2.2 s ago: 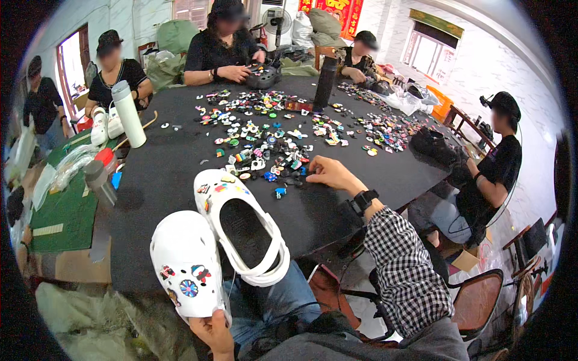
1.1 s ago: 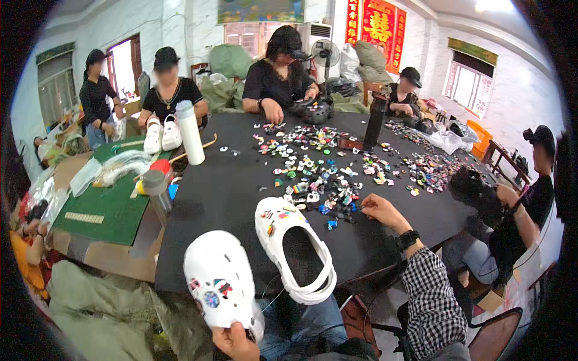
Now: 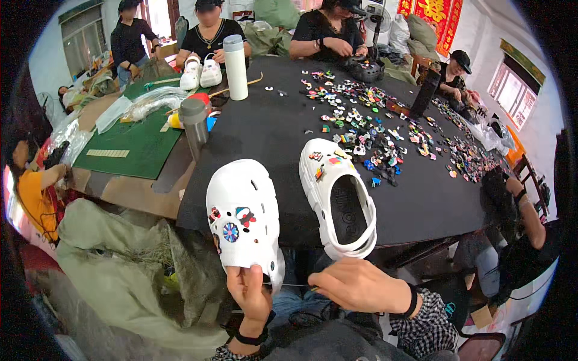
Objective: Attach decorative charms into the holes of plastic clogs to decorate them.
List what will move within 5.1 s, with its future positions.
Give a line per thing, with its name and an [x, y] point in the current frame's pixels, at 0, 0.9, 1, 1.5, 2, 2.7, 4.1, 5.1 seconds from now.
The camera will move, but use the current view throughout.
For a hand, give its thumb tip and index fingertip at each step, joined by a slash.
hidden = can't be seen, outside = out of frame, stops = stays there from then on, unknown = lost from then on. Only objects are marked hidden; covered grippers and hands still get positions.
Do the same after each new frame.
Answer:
white clog with round blue charm: [244, 218] [277, 220] [277, 220] [278, 220] [279, 221] [265, 231] [258, 228] [274, 216]
small multicolored charm: [312, 288] [296, 256] [294, 256] [296, 255] [291, 255] hidden hidden [294, 235]
left hand: [252, 266]/[242, 241] [289, 270]/[285, 258] [288, 270]/[285, 257] [289, 269]/[284, 255] [291, 271]/[286, 257] [296, 271]/[289, 257] [273, 263]/[270, 252] [285, 260]/[282, 253]
right hand: [320, 292]/[315, 281] [300, 261]/[306, 248] [301, 261]/[306, 248] [302, 260]/[308, 250] [299, 262]/[302, 250] [300, 256]/[256, 212] [287, 239]/[257, 191] [344, 256]/[350, 241]

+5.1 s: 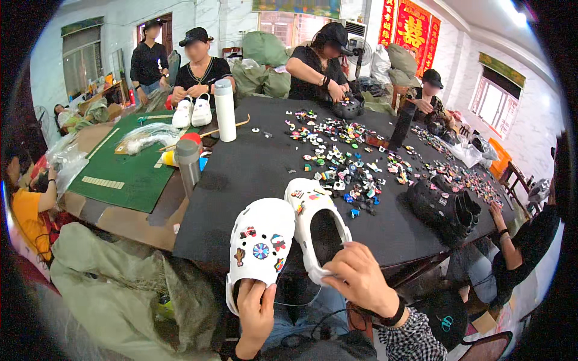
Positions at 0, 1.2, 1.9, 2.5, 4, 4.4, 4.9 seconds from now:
white clog with round blue charm: [260, 248] [256, 238] [193, 269] [106, 207] [113, 194] stops
white clog with colorful charms: [318, 227] [317, 233] [228, 218] [135, 187] [135, 166] stops
small multicolored charm: [279, 264] [283, 242] hidden hidden hidden hidden hidden
pair of black clogs: [443, 209] [443, 209] [443, 209] hidden [436, 209] [447, 203] [361, 195]
left hand: [272, 287]/[269, 280] [293, 286]/[272, 261] [239, 351]/[227, 338] [164, 289]/[148, 273] [245, 269]/[249, 262] [248, 269]/[253, 263] [249, 262]/[246, 245]
right hand: [325, 281]/[330, 267] [292, 310]/[293, 300] [223, 305]/[227, 280] [98, 180]/[104, 169] [453, 218]/[459, 212] [461, 222]/[466, 212] [411, 186]/[398, 188]

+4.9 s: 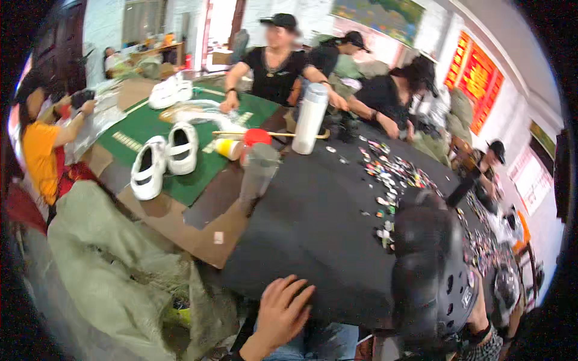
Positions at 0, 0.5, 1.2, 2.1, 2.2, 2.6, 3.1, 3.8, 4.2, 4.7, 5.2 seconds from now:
pair of black clogs: [432, 266] [156, 183] [121, 138] stops
large green woven sack: [135, 275] [135, 275] [135, 275] [135, 275] [135, 275] [137, 286] [139, 294] [145, 285] [153, 303] stops
lime clog with pink heart charm: hidden hidden [181, 319] [181, 319] [181, 319] [181, 319] [181, 319] [181, 319] [191, 309] [205, 321] [332, 220]
lime clog with colorful charms: hidden hidden hidden hidden hidden hidden hidden hidden hidden [173, 351] [301, 284]
clear plastic bag: hidden hidden hidden hidden hidden hidden [178, 315] [178, 315] [184, 315] [174, 342] [345, 270]
left hand: [301, 304]/[306, 288] [325, 316]/[328, 291] [315, 315]/[317, 292] [175, 290]/[160, 272] [158, 304]/[147, 293] [158, 357]/[148, 353] outside [174, 310]/[165, 299] [182, 350]/[177, 340] outside [279, 359]/[283, 339]
right hand: [472, 269]/[459, 265] [196, 184]/[190, 178] [173, 202]/[169, 194] outside outside [204, 354]/[190, 343] [236, 330]/[233, 310] [243, 313]/[244, 296] [212, 338]/[190, 329] [167, 314]/[176, 314] [373, 281]/[366, 270]

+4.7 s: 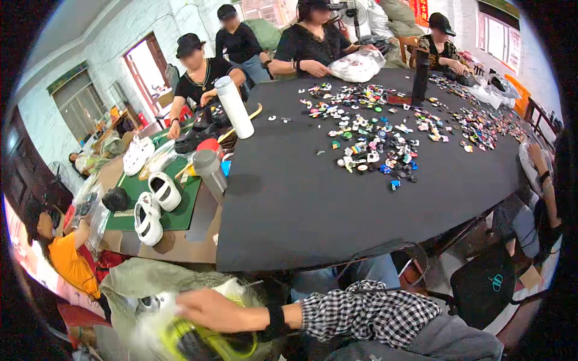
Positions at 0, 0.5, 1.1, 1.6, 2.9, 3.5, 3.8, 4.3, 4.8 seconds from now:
lime clog with pink heart charm: [226, 311] [268, 176] [297, 175] [294, 174] [294, 173] [292, 194] [306, 211] [303, 211] [310, 222]
lime clog with colorful charms: [199, 341] [262, 241] [263, 219] [261, 221] [261, 223] [275, 253] [299, 271] [295, 271] [312, 282]
clear plastic bag: [190, 329] [281, 211] [305, 212] [297, 213] [292, 218] [288, 234] [296, 246] [294, 245] [293, 253]
left hand: outside [272, 316]/[257, 294] [307, 295]/[288, 283] [304, 298]/[303, 285] [324, 294]/[324, 289] [380, 303]/[378, 294] [400, 309]/[401, 283] [326, 312]/[332, 302] [237, 279]/[232, 260]
right hand: [181, 310]/[189, 309] [334, 209]/[324, 202] [349, 226]/[339, 249] [348, 225]/[341, 242] [346, 233]/[344, 199] [331, 255]/[327, 236] [351, 267]/[349, 255] [357, 253]/[348, 229] [372, 255]/[352, 244]

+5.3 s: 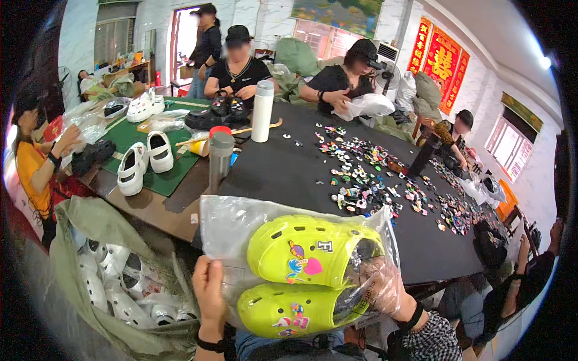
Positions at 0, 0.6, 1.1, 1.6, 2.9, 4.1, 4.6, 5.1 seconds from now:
lime clog with pink heart charm: [313, 251] [350, 217] [337, 210] [317, 206] [319, 204] [330, 208] [334, 227] [334, 227]
lime clog with colorful charms: [300, 310] [331, 274] [315, 256] [288, 251] [289, 248] [277, 243] [264, 242] [271, 238]
clear plastic bag: [294, 262] [213, 264] [182, 255] [117, 208] [193, 133] stops
left hand: [218, 267]/[221, 258] [126, 278]/[124, 264] [106, 268]/[89, 248] [90, 179]/[79, 163] [193, 203]/[198, 193] [294, 285]/[287, 265] [255, 281]/[262, 260] [291, 295]/[283, 259]
right hand: [360, 285]/[355, 274] [383, 259]/[382, 245] [364, 246]/[364, 233] [338, 233]/[343, 225] [337, 228]/[344, 222] [353, 242]/[349, 230] [327, 292]/[323, 269] [368, 255]/[371, 228]

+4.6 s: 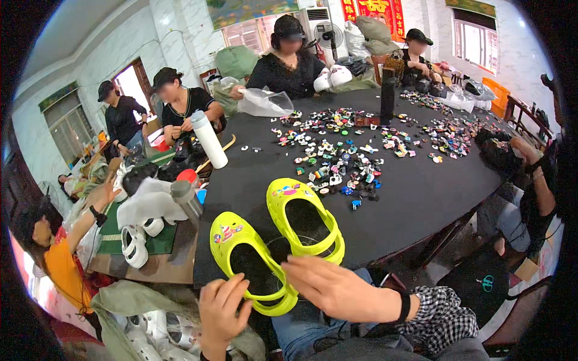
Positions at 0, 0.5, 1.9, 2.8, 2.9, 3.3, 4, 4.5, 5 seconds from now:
lime clog with pink heart charm: [304, 221] [304, 221] [300, 240] [301, 242] [297, 242] [292, 245] [299, 245] stops
lime clog with colorful charms: [251, 262] [252, 256] [234, 246] stops
left hand: [248, 302]/[244, 283] [286, 304]/[257, 277] [339, 321]/[327, 269] [301, 254]/[307, 241] [296, 256]/[304, 241] [279, 261]/[289, 242] [293, 268]/[298, 248] [293, 270]/[300, 250] [286, 274]/[294, 254]
right hand: [311, 295]/[295, 274] [342, 242]/[329, 214] [317, 304]/[320, 291] [324, 309]/[319, 295] [340, 296]/[334, 284] [380, 204]/[375, 200] [379, 191]/[376, 187] [378, 193]/[375, 188] [363, 182]/[359, 178]

